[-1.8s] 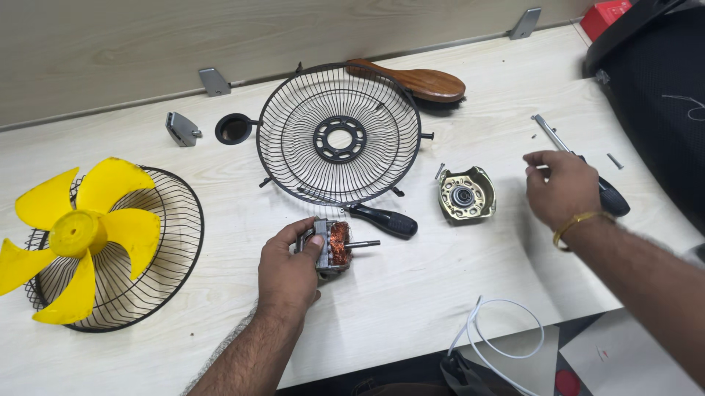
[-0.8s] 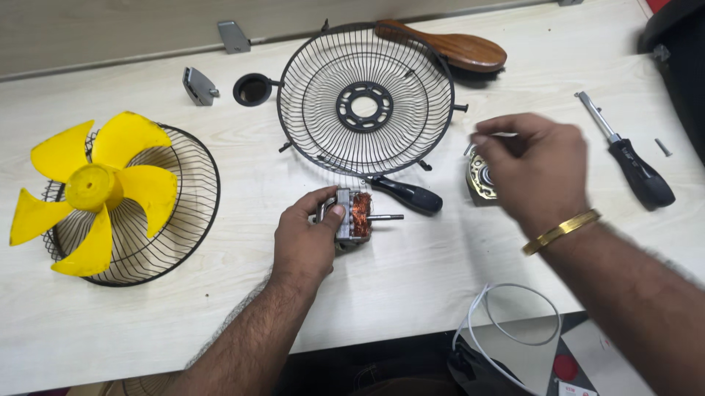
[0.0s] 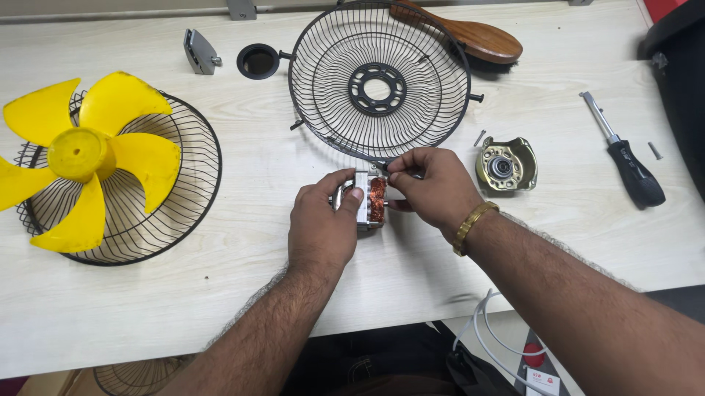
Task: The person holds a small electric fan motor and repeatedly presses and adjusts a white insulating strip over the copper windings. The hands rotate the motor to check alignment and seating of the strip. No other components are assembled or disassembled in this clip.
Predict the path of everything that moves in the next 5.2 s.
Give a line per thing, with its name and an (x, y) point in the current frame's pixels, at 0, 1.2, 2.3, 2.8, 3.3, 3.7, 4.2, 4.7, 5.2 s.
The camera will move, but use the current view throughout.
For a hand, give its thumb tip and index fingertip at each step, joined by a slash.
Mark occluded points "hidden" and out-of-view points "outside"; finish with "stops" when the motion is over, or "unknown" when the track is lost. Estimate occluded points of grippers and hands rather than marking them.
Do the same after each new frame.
tiny metal nut: (387, 174) (387, 168) (374, 172) (372, 167) hidden hidden hidden hidden hidden
left hand: (354, 190)/(351, 179) (373, 193)/(350, 187) (369, 181)/(361, 173) (366, 177)/(358, 170) (370, 180)/(360, 170) stops
right hand: (393, 176)/(388, 174) (399, 167)/(397, 162) (381, 178)/(378, 176) (377, 173)/(376, 170) (377, 174)/(378, 171) (377, 171)/(375, 175) stops

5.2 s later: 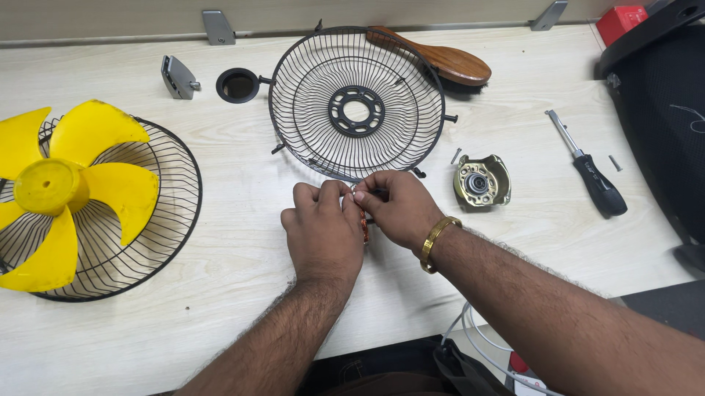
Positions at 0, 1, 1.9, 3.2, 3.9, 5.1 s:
left hand: (351, 204)/(341, 195) (350, 204)/(340, 197) (346, 199)/(339, 198) (339, 217)/(331, 191) (330, 223)/(329, 209) (319, 216)/(330, 207)
right hand: (356, 195)/(356, 199) (358, 195)/(356, 198) (353, 192)/(353, 191) (365, 190)/(355, 199) (375, 206)/(357, 200) (376, 204)/(356, 194)

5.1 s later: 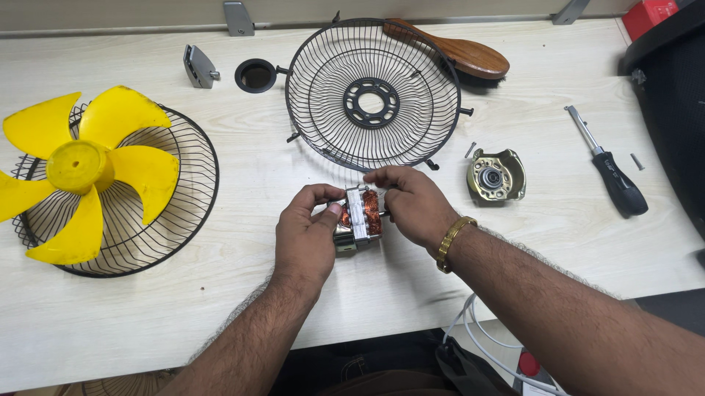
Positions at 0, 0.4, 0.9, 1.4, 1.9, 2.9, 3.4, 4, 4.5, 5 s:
left hand: (332, 205)/(344, 198) (332, 205)/(345, 197) (325, 201)/(345, 196) (328, 201)/(348, 196) (325, 205)/(347, 200) (330, 215)/(343, 203) stops

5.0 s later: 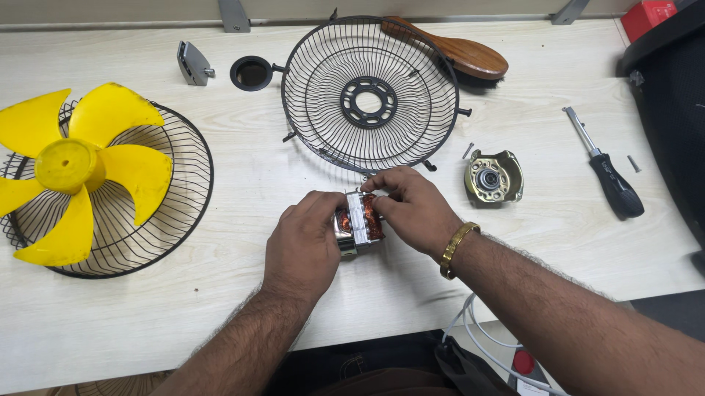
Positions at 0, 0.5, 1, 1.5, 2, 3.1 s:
small fan motor with copper windings: (357, 222) (358, 224) (359, 223) (358, 221) (361, 224) (378, 225)
left hand: (324, 221)/(341, 206) (326, 222)/(341, 204) (328, 222)/(342, 204) (327, 206)/(346, 201) (330, 207)/(350, 200) (361, 216)/(366, 203)
right hand: (374, 201)/(366, 192) (367, 192)/(368, 192) (364, 193)/(368, 196) (368, 195)/(370, 197) (374, 194)/(369, 193) (385, 198)/(381, 198)

